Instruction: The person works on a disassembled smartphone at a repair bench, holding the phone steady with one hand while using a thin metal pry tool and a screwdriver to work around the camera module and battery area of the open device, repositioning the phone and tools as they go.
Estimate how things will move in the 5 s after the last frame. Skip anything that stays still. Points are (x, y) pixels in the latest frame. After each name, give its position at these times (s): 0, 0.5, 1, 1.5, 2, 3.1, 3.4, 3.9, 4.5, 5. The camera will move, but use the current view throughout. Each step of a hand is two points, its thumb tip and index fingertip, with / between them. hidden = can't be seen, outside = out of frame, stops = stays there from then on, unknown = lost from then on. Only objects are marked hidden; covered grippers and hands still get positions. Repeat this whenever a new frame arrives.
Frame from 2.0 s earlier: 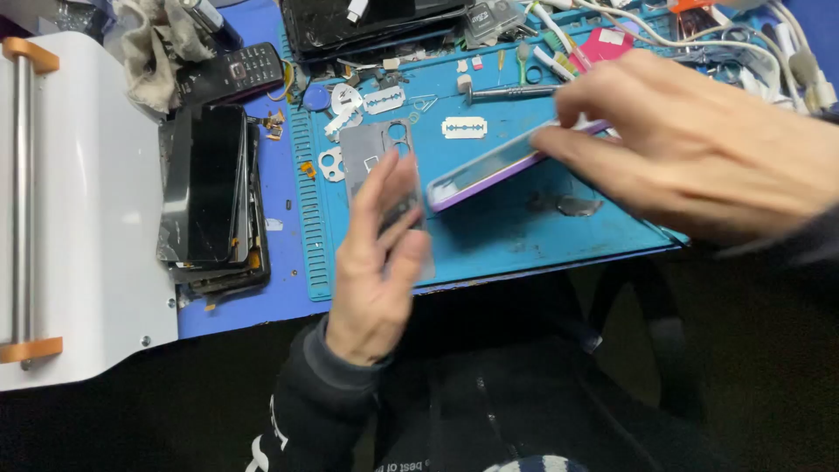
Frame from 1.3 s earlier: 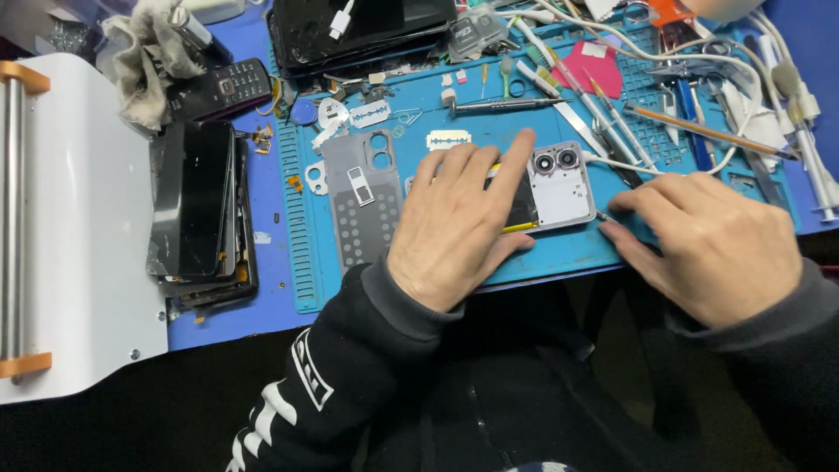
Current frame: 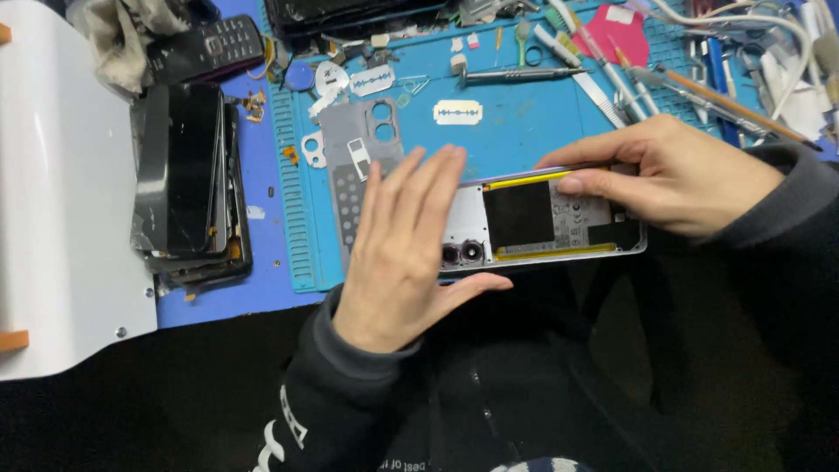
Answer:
opened purple smartphone: (531, 219) (545, 224) (571, 254) (574, 261) (570, 263) (560, 249) (562, 249) (567, 257) (568, 269) (566, 270)
white charging cable: (634, 132) (621, 128) (617, 135) stops
left hand: (506, 285)/(451, 153) (505, 282)/(492, 195) (495, 275)/(524, 272) (497, 277)/(526, 275) (492, 278)/(524, 275) (481, 271)/(511, 252) (484, 270)/(511, 252) (488, 275)/(516, 258) (490, 285)/(521, 274) (487, 279)/(516, 277)
right hand: (562, 179)/(545, 171) (687, 163)/(671, 140) (620, 221)/(618, 174) (599, 238)/(604, 206) (576, 227)/(582, 178) (577, 215)/(559, 170) (586, 219)/(578, 183) (595, 228)/(582, 184) (616, 233)/(577, 199) (594, 199)/(576, 167)

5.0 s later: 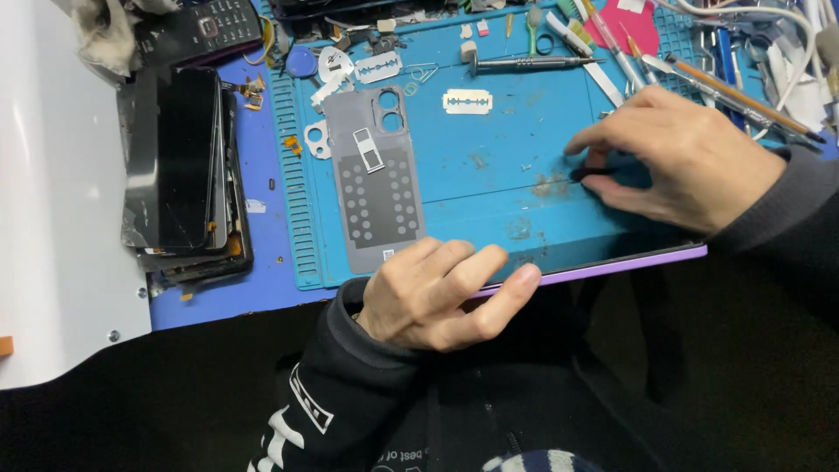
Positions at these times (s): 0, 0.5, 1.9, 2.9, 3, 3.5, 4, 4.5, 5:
opened purple smartphone: (577, 266) (575, 243) (583, 256) (533, 235) (522, 234) (534, 231) (529, 234) (526, 227) (563, 318)
small dark pry pick: (590, 173) (671, 64) (661, 141) stops
left hand: (493, 275)/(526, 275) (486, 255)/(523, 243) (493, 267)/(529, 251) (515, 285)/(477, 189) (509, 285)/(472, 187) (511, 282)/(473, 180) (507, 286)/(473, 183) (506, 282)/(471, 179) (498, 359)/(507, 291)
right hand: (598, 188)/(581, 155) (699, 72)/(715, 58) (639, 180)/(645, 157) unknown

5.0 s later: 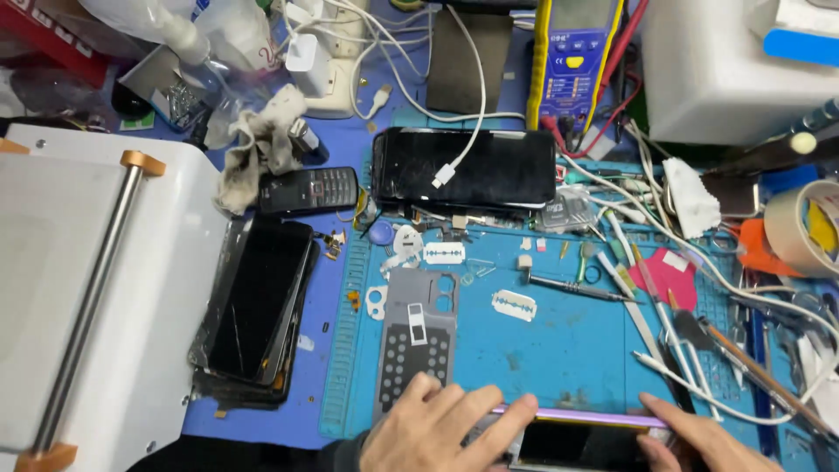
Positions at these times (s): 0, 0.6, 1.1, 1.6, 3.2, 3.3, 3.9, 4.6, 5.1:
opened purple smartphone: (566, 439) (545, 360) (548, 356) (546, 366) (543, 373) (542, 372) (547, 363) (543, 374) (543, 373)
left hand: (503, 464)/(527, 399) (505, 417)/(495, 314) (519, 416)/(479, 314) (511, 409)/(482, 320) (500, 413)/(497, 344) (500, 411)/(498, 347) (514, 433)/(481, 340) stops
right hand: (645, 427)/(652, 390) (593, 407)/(610, 314) (609, 403)/(622, 314) (597, 405)/(607, 350) outside outside (552, 397)/(521, 371) (574, 413)/(581, 380) unknown

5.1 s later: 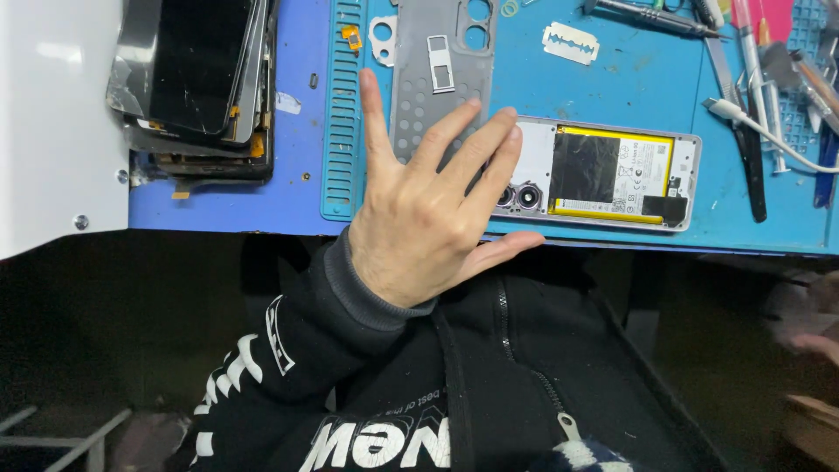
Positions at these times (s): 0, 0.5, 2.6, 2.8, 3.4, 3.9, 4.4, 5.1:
opened purple smartphone: (590, 173) (616, 165) (626, 158) (622, 158) (627, 153) (630, 153) (629, 162) (637, 158)
left hand: (535, 243)/(508, 135) (543, 237)/(520, 131) (550, 240)/(533, 141) (547, 239)/(531, 140) (547, 246)/(535, 143) (545, 247)/(539, 146) (547, 245)/(534, 148) (550, 244)/(540, 142)

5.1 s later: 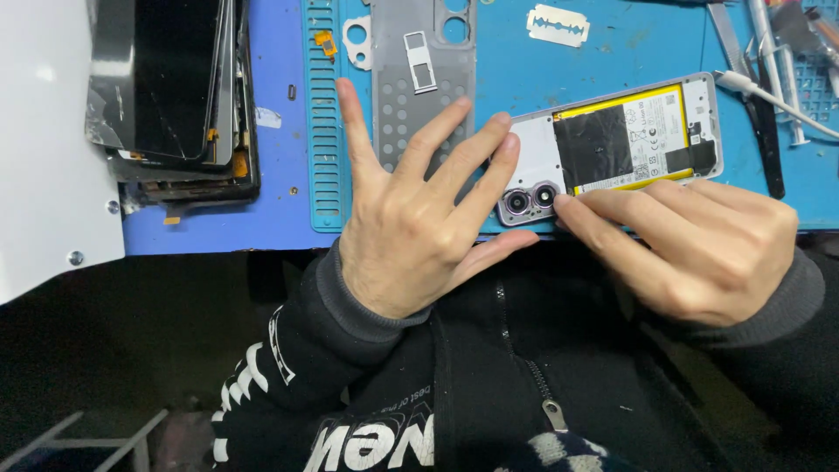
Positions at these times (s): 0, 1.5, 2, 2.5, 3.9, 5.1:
opened purple smartphone: (604, 148) (599, 152) (604, 152) (602, 150) (599, 154) (583, 159)
left hand: (527, 240)/(507, 139) (525, 240)/(507, 143) (525, 241)/(509, 144) (524, 244)/(509, 144) (524, 242)/(511, 131) (518, 248)/(484, 95)

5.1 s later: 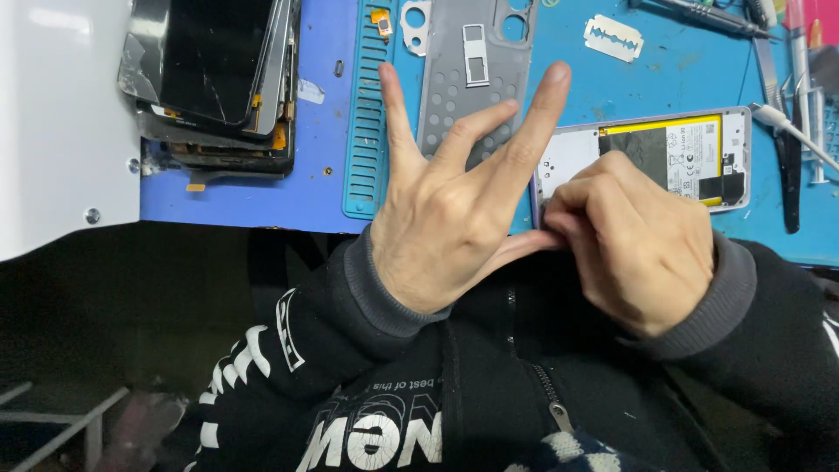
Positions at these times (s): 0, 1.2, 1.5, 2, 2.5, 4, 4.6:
opened purple smartphone: (640, 164) (674, 154) (665, 159) (652, 161) (649, 164) (647, 169) (651, 159)
left hand: (551, 248)/(553, 88) (558, 224)/(534, 207) (559, 230)/(565, 174) (553, 247)/(564, 142) (558, 238)/(561, 141) (549, 254)/(559, 140) (550, 248)/(564, 141)
right hand: (556, 221)/(564, 207) (797, 328)/(789, 311) (715, 316)/(718, 300) (618, 240)/(587, 196) (575, 248)/(578, 221) (645, 164)/(647, 147) (602, 209)/(596, 174)

